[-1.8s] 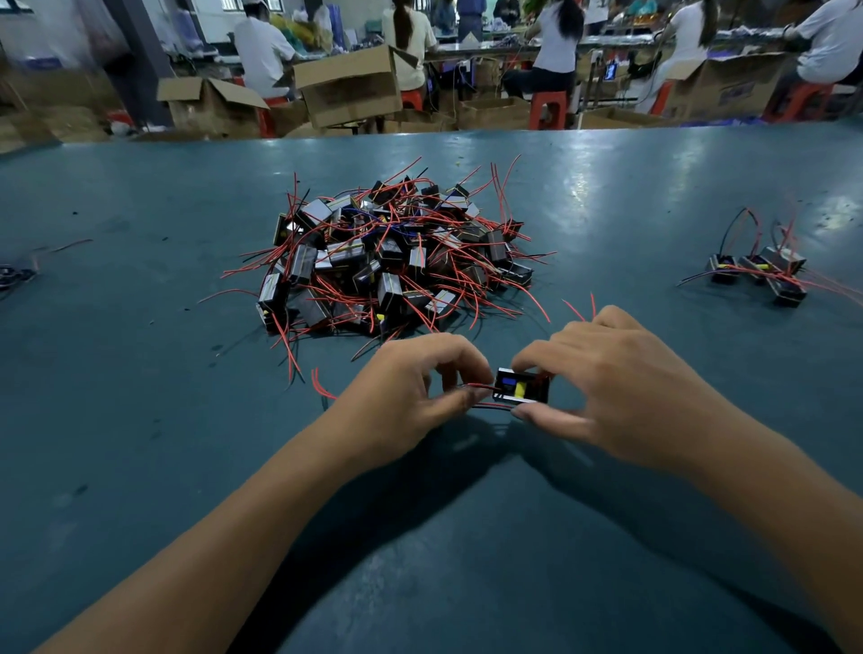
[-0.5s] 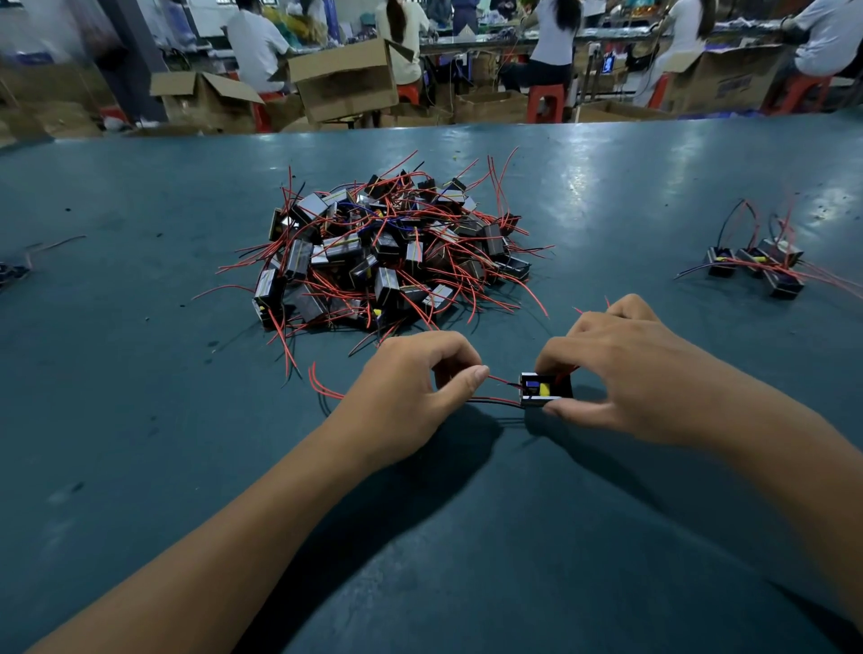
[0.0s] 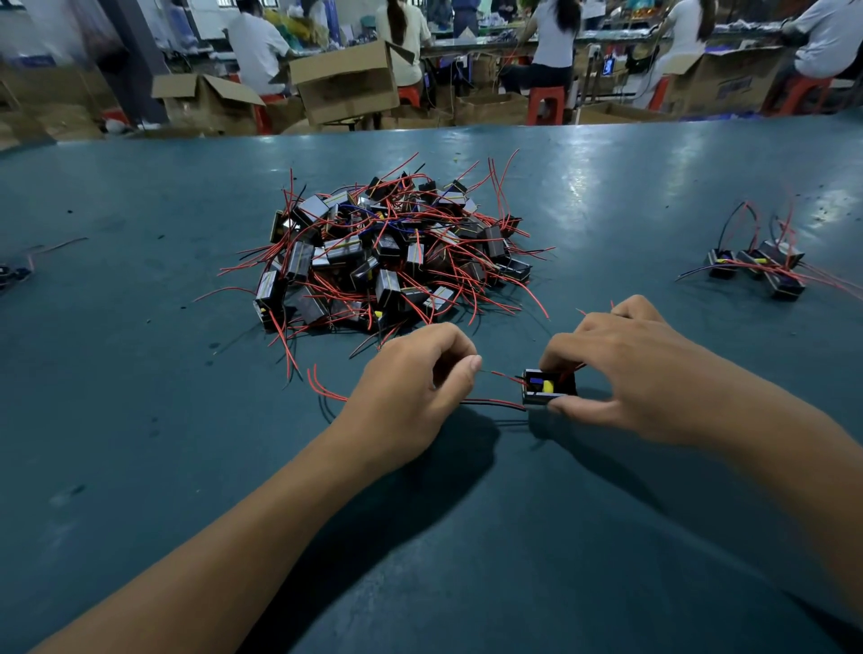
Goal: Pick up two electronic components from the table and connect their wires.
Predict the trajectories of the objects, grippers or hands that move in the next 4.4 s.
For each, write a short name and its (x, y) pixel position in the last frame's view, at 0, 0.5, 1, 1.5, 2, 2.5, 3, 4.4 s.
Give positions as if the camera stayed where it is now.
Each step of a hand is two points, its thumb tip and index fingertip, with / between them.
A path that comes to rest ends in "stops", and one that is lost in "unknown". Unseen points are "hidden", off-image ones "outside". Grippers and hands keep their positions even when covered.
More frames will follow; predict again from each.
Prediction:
black electronic module with short red and black leads: (547, 387) (569, 387) (577, 387) hidden hidden hidden (529, 414) (531, 417)
left hand: (476, 357)/(470, 372) (501, 423)/(499, 392) (487, 389)/(482, 385) (467, 357)/(460, 360) (464, 351)/(464, 360) (466, 350)/(462, 355) (482, 368)/(473, 369) (499, 394)/(496, 397)
right hand: (544, 397)/(548, 376) (550, 398)/(559, 364) (534, 385)/(545, 377) (532, 374)/(543, 348) (536, 372)/(548, 362) (535, 377)/(536, 380) (504, 378)/(514, 380) (508, 384)/(513, 385)

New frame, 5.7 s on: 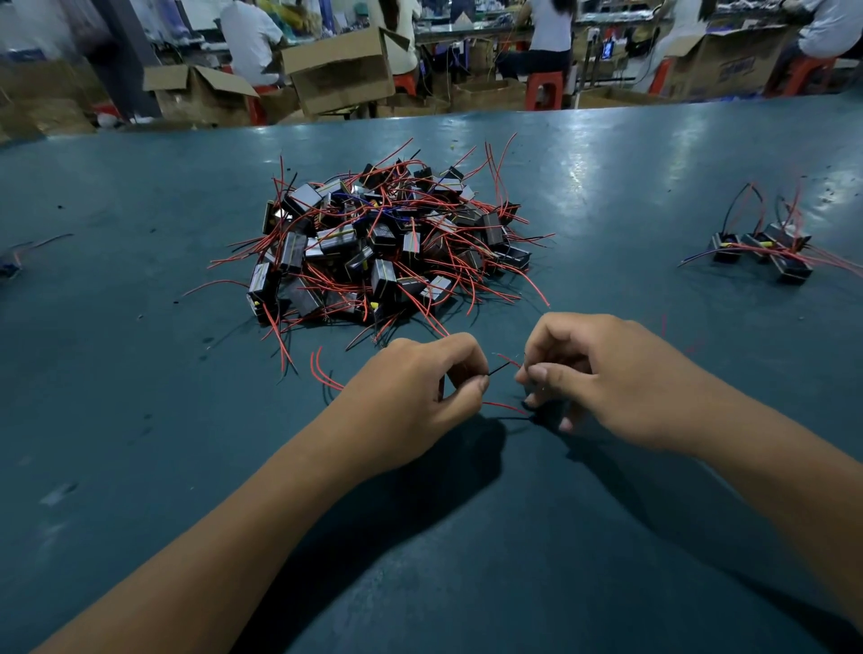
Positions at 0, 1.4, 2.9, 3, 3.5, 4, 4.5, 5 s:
black electronic module with short red and black leads: (550, 409) (515, 425) (493, 384) (492, 387) (517, 413) stops
left hand: (483, 380)/(478, 386) (473, 372)/(468, 382) (470, 355)/(467, 362) (464, 354)/(461, 363) (472, 370)/(469, 370) (474, 367)/(471, 372) (486, 397)/(469, 405) (477, 396)/(463, 409)
right hand: (532, 369)/(535, 376) (498, 367)/(498, 367) (491, 372)/(494, 380) (489, 374)/(492, 382) (487, 399)/(490, 403) (482, 409)/(479, 411) stops

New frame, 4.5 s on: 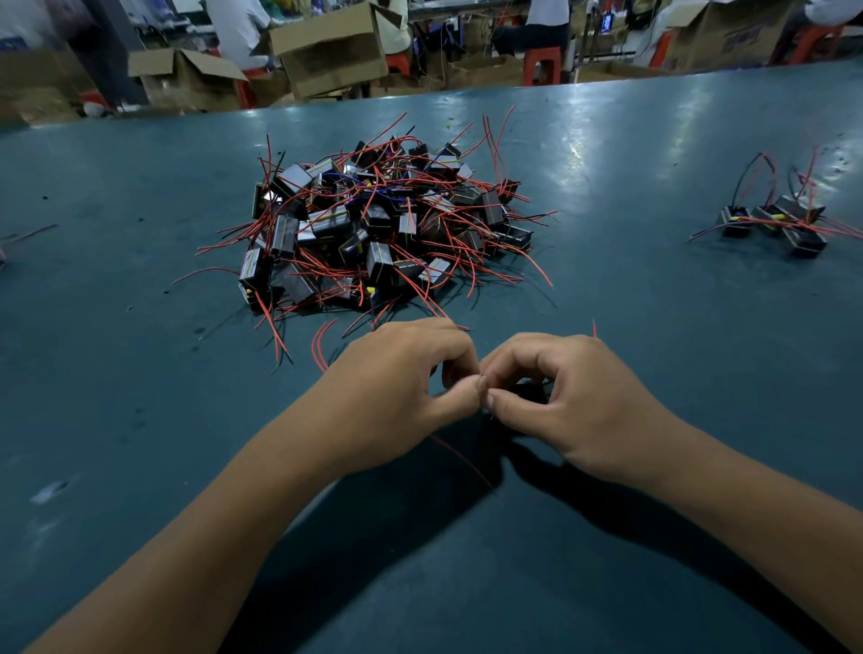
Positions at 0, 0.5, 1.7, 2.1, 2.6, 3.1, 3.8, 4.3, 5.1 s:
left hand: (489, 381)/(471, 391) (480, 381)/(465, 395) (476, 379)/(487, 386) (481, 392)/(481, 381) (483, 381)/(482, 380) (488, 381)/(481, 373) (491, 366)/(470, 378) (483, 360)/(469, 374) (454, 371)/(468, 359)

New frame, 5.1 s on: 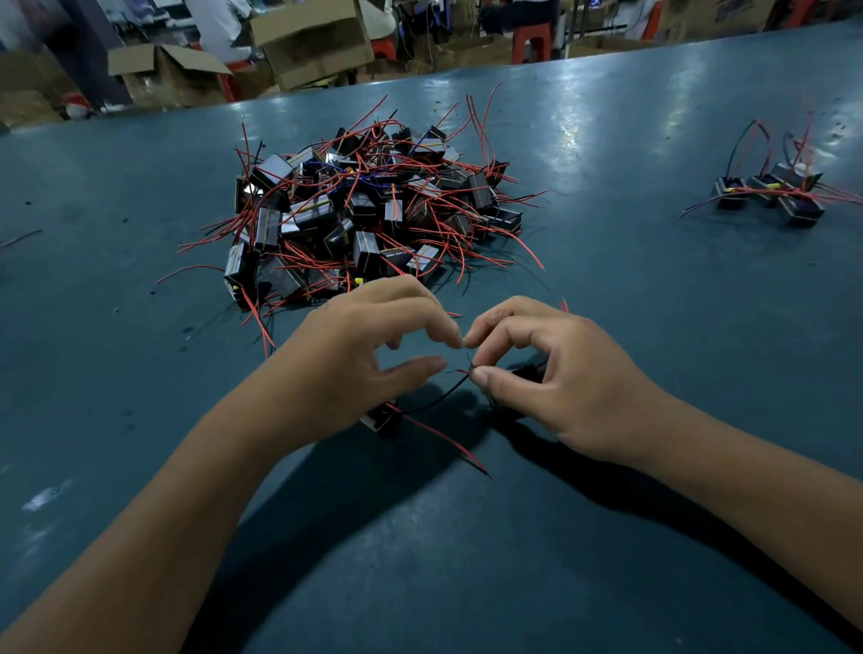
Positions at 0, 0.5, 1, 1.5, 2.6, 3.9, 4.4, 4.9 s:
left hand: (443, 359)/(456, 345) (466, 359)/(464, 359) (478, 372)/(456, 367) (473, 366)/(460, 367) (466, 345)/(461, 368) (461, 343)/(458, 357) (467, 361)/(461, 364) (436, 363)/(447, 366)
right hand: (474, 374)/(482, 377) (474, 381)/(477, 381) (470, 387)/(475, 387) (467, 386)/(475, 387) (471, 371)/(479, 376) (480, 357)/(491, 349) (488, 354)/(500, 355) (508, 330)/(503, 335)

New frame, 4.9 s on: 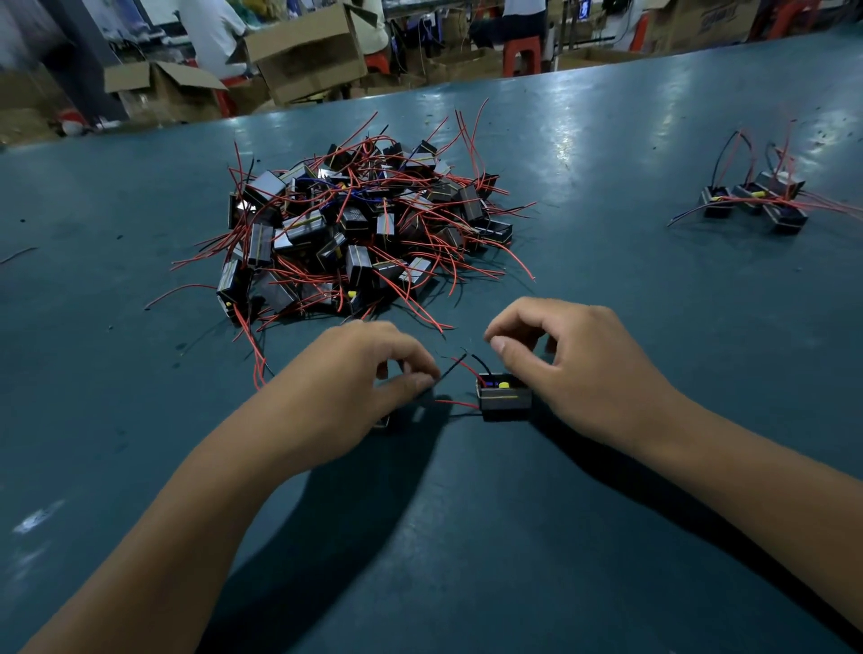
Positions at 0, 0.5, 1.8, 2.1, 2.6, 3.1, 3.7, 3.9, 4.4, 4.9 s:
black electronic module with short red and black leads: (504, 394) (507, 403) (517, 417) (520, 414) (516, 409) (503, 415) (499, 424) (504, 423) (501, 416) (503, 412)
left hand: (429, 376)/(439, 379) (432, 388)/(429, 399) (446, 363)/(443, 374) (454, 354)/(448, 375) (470, 359)/(463, 379) (462, 362)/(458, 382) (460, 360)/(455, 380) (460, 363)/(453, 382) (456, 363)/(449, 387) (464, 363)/(451, 385)
right hand: (499, 341)/(494, 347) (471, 358)/(478, 380) (486, 377)/(496, 383) (490, 367)/(496, 375) (481, 360)/(492, 367) (481, 358)/(478, 362) (480, 368)/(480, 367) (477, 367)/(477, 367) (474, 361)/(471, 366) (470, 356)/(470, 366)

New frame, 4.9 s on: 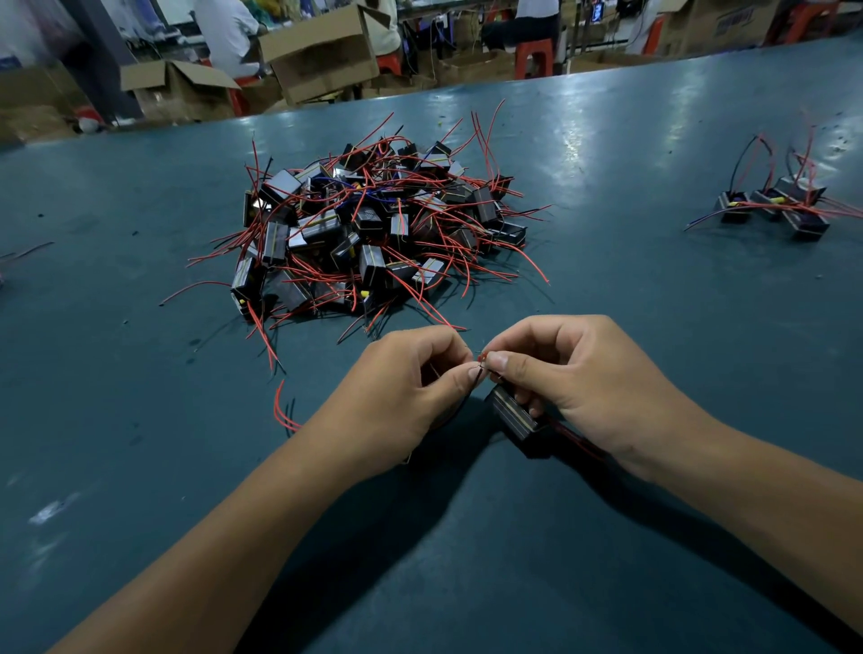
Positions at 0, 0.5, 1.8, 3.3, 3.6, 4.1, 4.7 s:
black electronic module with short red and black leads: (518, 415) (519, 407) (537, 423) hidden (529, 393) (523, 413) (527, 409)
left hand: (478, 365)/(465, 387) (485, 366)/(474, 377) (482, 357)/(471, 377) (486, 355)/(472, 383) (460, 357)/(482, 339) (482, 361)/(476, 361) (491, 355)/(473, 381)
right hand: (485, 359)/(485, 368) (485, 354)/(488, 365) (485, 373)/(498, 384) (494, 371)/(500, 378) (496, 360)/(510, 370) (493, 384)/(499, 392) (495, 370)/(498, 376)

